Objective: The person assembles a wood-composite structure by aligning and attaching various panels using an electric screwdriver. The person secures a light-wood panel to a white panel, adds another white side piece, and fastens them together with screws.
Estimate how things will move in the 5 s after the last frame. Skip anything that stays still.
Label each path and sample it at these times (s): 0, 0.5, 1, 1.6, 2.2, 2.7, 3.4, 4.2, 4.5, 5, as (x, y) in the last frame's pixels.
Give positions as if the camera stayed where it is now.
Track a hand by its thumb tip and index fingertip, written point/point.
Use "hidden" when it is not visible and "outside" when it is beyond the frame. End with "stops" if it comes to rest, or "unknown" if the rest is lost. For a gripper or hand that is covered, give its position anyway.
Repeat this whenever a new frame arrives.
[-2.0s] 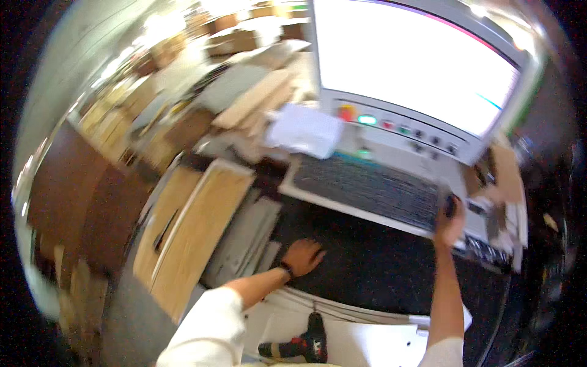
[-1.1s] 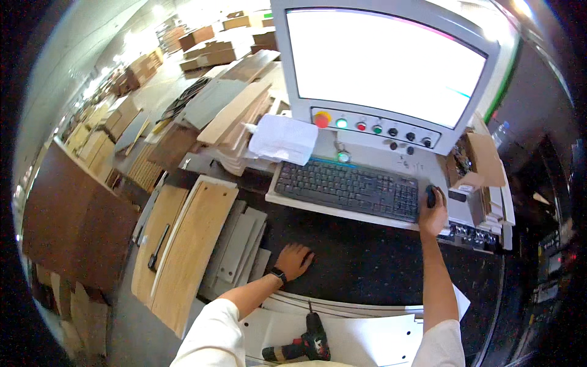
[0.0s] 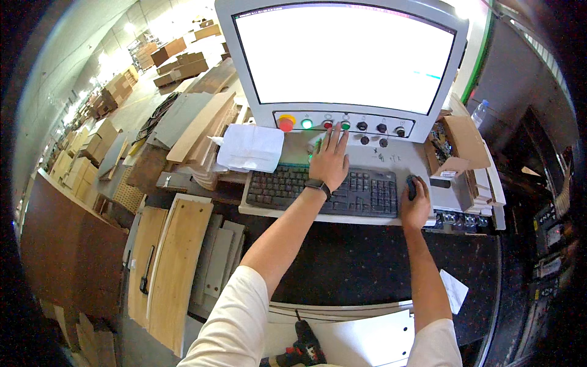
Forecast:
small white marble-patterned panel: (453, 290) (453, 290) (453, 290) (453, 290) (453, 290) (453, 290) (453, 290) (334, 125) (357, 106) (376, 85)
left hand: (346, 157)/(345, 133) (354, 140)/(355, 116) (232, 120)/(217, 98) (244, 209)/(230, 189) (248, 292)/(240, 284) (259, 283)/(254, 275) (267, 272)/(264, 265) (250, 290)/(246, 282) (245, 299)/(241, 294) (250, 318)/(246, 313)
right hand: (408, 188)/(416, 180) (419, 177)/(426, 166) (301, 124)/(307, 106) (228, 107)/(233, 92) (329, 183)/(328, 175) (336, 182)/(336, 175) (351, 180)/(350, 173) (324, 140)/(342, 122) (347, 121)/(370, 108) (365, 96)/(392, 95)

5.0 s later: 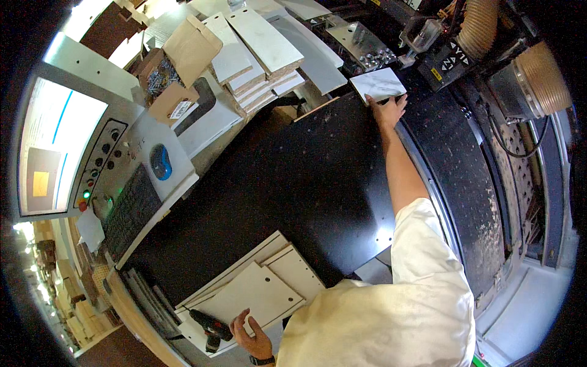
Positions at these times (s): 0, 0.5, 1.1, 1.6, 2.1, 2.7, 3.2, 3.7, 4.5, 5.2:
small white marble-patterned panel: (378, 85) (387, 80) (390, 83) (383, 73) (383, 74) (358, 66) (384, 73) (385, 76) (384, 73) (379, 90)
left hand: (250, 318)/(246, 313) (247, 318)/(243, 312) (251, 319)/(248, 314) (260, 315)/(258, 309) (260, 321)/(257, 315) (262, 326)/(258, 320) (275, 314)/(268, 307) (275, 319)/(270, 312) (264, 321)/(261, 315) (232, 332)/(230, 327)
right hand: (366, 96)/(394, 95) (377, 89)/(404, 89) (373, 100)/(397, 92) (372, 94)/(393, 85) (372, 91)/(394, 84) (359, 87)/(374, 78) (382, 87)/(399, 80) (381, 90)/(396, 80) (374, 92)/(395, 84) (293, 277)/(293, 270)

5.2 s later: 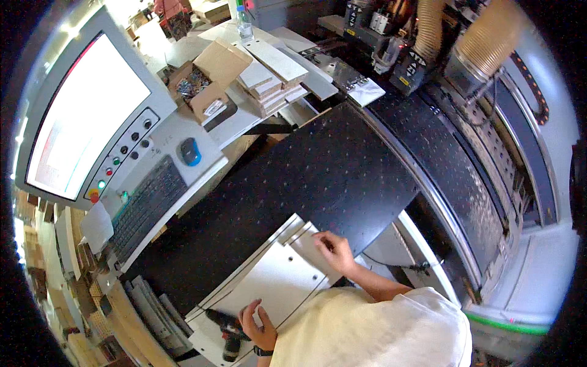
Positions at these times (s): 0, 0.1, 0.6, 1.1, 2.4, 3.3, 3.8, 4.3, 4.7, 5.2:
left hand: (260, 309)/(258, 303) (249, 317)/(248, 311) (231, 336)/(227, 332) (226, 337)/(224, 333) (226, 336)/(222, 330) (224, 339)/(220, 332) stops
right hand: (318, 240)/(316, 235) (298, 263)/(297, 256) (284, 287)/(283, 280) (277, 276)/(273, 268) (268, 285)/(266, 278) stops

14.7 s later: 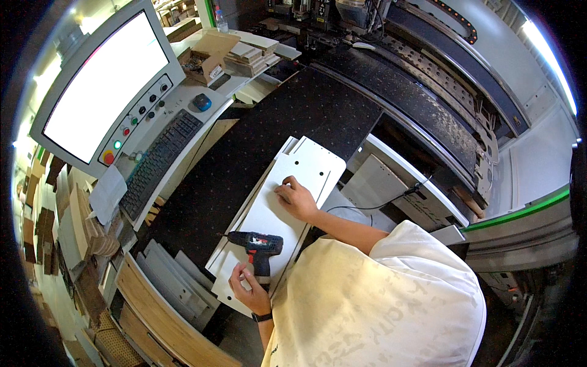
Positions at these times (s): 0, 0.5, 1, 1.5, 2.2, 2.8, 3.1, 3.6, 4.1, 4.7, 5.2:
left hand: (246, 272)/(240, 265) (247, 271)/(242, 265) (247, 271)/(242, 264) (247, 271)/(242, 265) (248, 272)/(244, 266) (314, 219)/(311, 213) (368, 145)/(365, 141) (352, 115)/(344, 112) (353, 121)/(344, 118) stops
right hand: (281, 198)/(279, 192) (281, 199)/(278, 192) (281, 199)/(278, 192) (281, 199)/(279, 192) (281, 201)/(278, 193) (346, 185)/(345, 182) (385, 116)/(386, 114) (367, 58)/(373, 56) (354, 47)/(356, 48) (350, 50)/(348, 50) (356, 50)/(355, 51)

